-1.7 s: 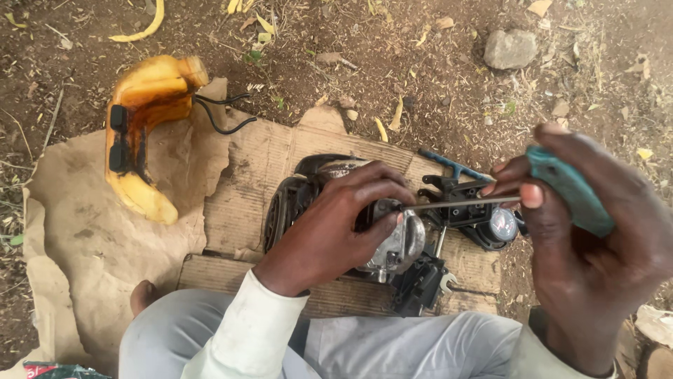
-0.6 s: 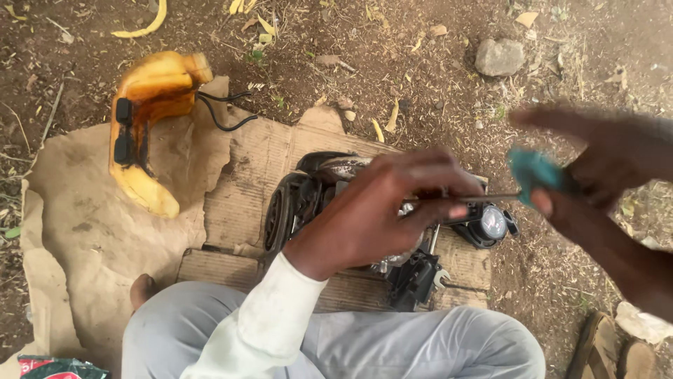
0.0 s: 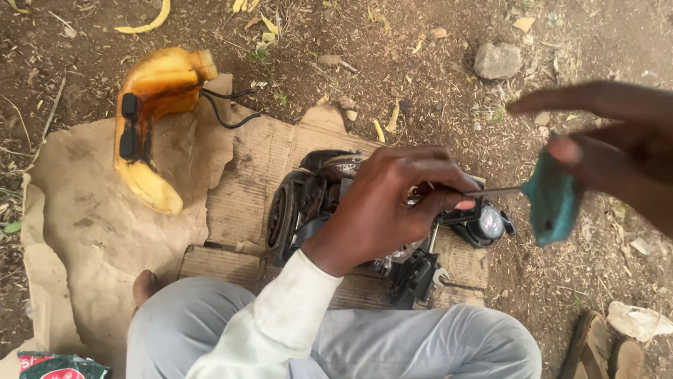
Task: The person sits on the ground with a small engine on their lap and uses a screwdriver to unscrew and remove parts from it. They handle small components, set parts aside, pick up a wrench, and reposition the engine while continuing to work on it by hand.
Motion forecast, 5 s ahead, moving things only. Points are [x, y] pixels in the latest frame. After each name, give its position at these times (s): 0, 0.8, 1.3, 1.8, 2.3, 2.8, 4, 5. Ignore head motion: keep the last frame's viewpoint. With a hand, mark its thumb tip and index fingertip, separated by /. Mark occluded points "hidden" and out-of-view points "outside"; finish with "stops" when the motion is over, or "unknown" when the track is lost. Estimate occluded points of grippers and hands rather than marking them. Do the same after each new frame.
teal T-handle screwdriver: [523, 189] [521, 166] [526, 171] [531, 175] [537, 181] [533, 181] stops
left hand: [465, 205]/[476, 200] [465, 198]/[478, 186] [467, 197]/[481, 191] stops
right hand: [565, 184]/[523, 133] [572, 228]/[530, 170] [580, 191]/[552, 129] [562, 192]/[535, 133] [571, 221]/[537, 168] [585, 201]/[565, 144] [574, 179]/[556, 125] [568, 215]/[543, 169]

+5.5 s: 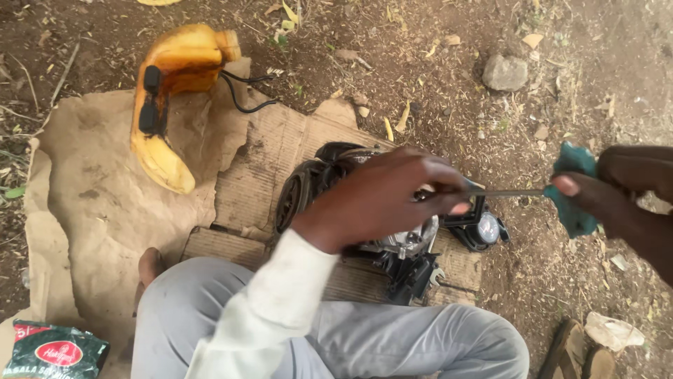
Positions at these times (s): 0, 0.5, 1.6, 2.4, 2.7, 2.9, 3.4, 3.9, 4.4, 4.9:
teal T-handle screwdriver: [540, 192] [531, 181] [525, 174] [504, 170] [507, 187] [569, 201] [523, 246] [518, 227] [501, 242] [538, 250]
left hand: [458, 223]/[463, 195] [349, 265]/[378, 140] [353, 257]/[372, 136] [352, 256]/[377, 137] [348, 259]/[389, 145] [348, 263]/[391, 147] [391, 281]/[433, 209] [410, 260]/[415, 243] [418, 261]/[426, 244] [483, 249]/[489, 234]
right hand: [566, 200]/[569, 176] [556, 193]/[553, 160] [554, 170]/[538, 139] [536, 88]/[542, 90] [541, 133]/[520, 141] [615, 162]/[577, 167] [607, 202]/[560, 210] [575, 169]/[557, 180] [582, 244]/[545, 245] [569, 185]/[573, 177]

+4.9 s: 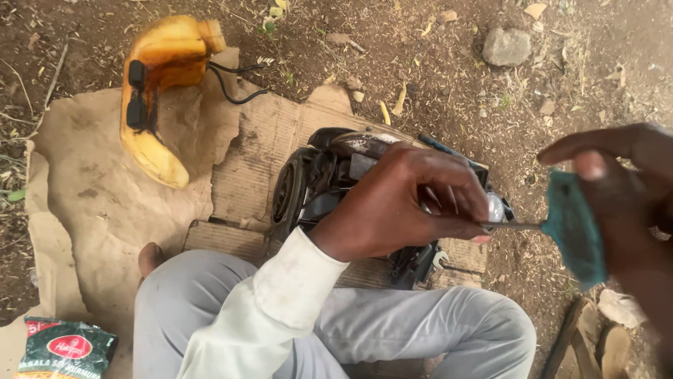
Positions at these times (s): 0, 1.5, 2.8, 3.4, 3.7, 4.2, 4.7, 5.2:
teal T-handle screwdriver: [538, 226] [534, 203] [537, 207] [540, 213] [544, 231] [537, 206] [537, 223] [542, 223]
left hand: [481, 228]/[486, 213] [477, 227]/[491, 217] [469, 232]/[480, 225] [466, 236]/[475, 227] [466, 239]/[478, 231] [467, 236]/[475, 227] [465, 234]/[472, 236] [459, 235]/[470, 233]
right hand: [569, 157]/[576, 149] [571, 255]/[566, 210] [565, 236]/[569, 174] [569, 265]/[565, 196] [566, 279]/[556, 207] [588, 262]/[586, 190] [565, 279]/[553, 199] [571, 296]/[551, 206]

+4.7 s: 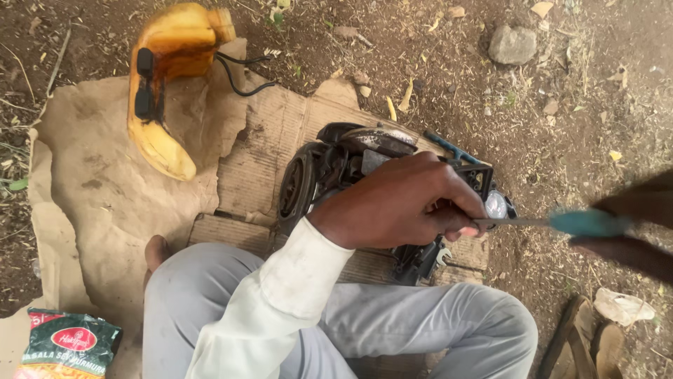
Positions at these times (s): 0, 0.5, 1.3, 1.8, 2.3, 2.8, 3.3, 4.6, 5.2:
teal T-handle screwdriver: [545, 222] [550, 222] [545, 212] [521, 211] [493, 214] [519, 183] [512, 201] [483, 248] [483, 248]
small metal engine: [357, 184] [357, 184] [365, 186] [365, 187] [363, 186] [363, 180] [364, 181] [366, 155] [357, 161]
left hand: [473, 232]/[480, 234] [467, 232]/[478, 231] [392, 249]/[421, 122] [381, 246]/[398, 128] [383, 249]/[408, 151] [384, 240]/[399, 151] [384, 236]/[401, 147] [389, 159]/[363, 92] [381, 153]/[344, 99]
right hand: [569, 278]/[559, 198] [574, 294]/[558, 206] [592, 275]/[576, 192] [515, 238]/[534, 215] [498, 271]/[479, 277] [521, 115]/[572, 128] [536, 155]/[527, 148] [382, 229]/[412, 184] [342, 211]/[393, 164]

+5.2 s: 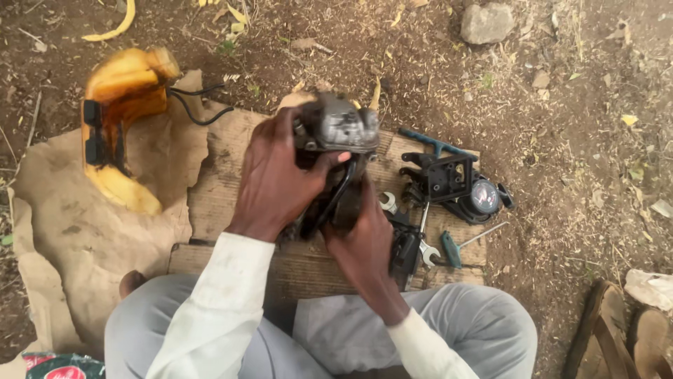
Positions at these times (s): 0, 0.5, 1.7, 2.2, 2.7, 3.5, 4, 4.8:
small metal engine: [326, 171] [308, 208] stops
black plastic mounting plate with long bolts: [404, 248] [404, 248] [404, 248] [404, 248] [404, 248] [404, 248] [395, 245] [525, 181]
small metal carburetor: [413, 194] [413, 194] [405, 199] [409, 189] [400, 184] stops
left hand: [347, 159]/[303, 111] [323, 176]/[279, 139] [324, 175]/[282, 133] [323, 165]/[285, 131] [322, 166]/[286, 130] [327, 170]/[292, 130] [324, 171]/[286, 130] [321, 162]/[285, 111]
right hand: [324, 222]/[368, 167] [320, 262]/[359, 198] [421, 204]/[403, 184] [418, 205]/[411, 172] [419, 253]/[419, 240] [531, 243]/[516, 224] [417, 230]/[413, 221] [584, 208]/[601, 206]

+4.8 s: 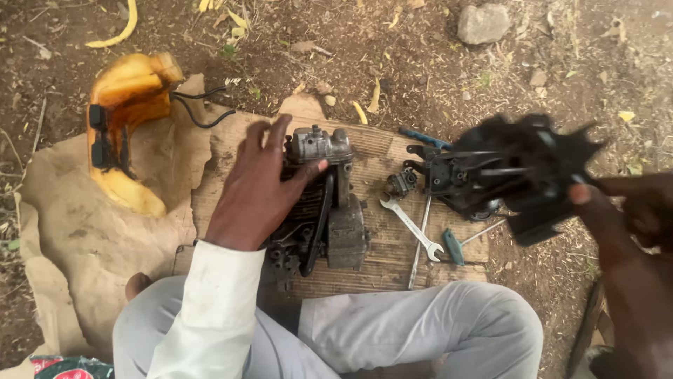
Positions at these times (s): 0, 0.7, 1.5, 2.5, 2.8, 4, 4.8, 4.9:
small metal engine: [313, 205] [266, 218] stops
black plastic mounting plate with long bolts: [526, 176] [423, 144] [344, 150] [345, 206] [337, 206] [405, 224] [334, 208] [335, 210]
left hand: [323, 163]/[286, 113] [426, 180]/[331, 92] [275, 111]/[294, 114] [305, 170]/[314, 150] [270, 153]/[305, 141] [390, 167]/[414, 153] [287, 196]/[290, 176] [285, 197]/[288, 178]
right hand: [584, 203]/[601, 200] [422, 163]/[441, 164] [421, 118]/[415, 123] [410, 209]/[407, 191] [403, 207]/[394, 193] [429, 190]/[427, 169] [386, 186]/[387, 181] [383, 186]/[388, 182]

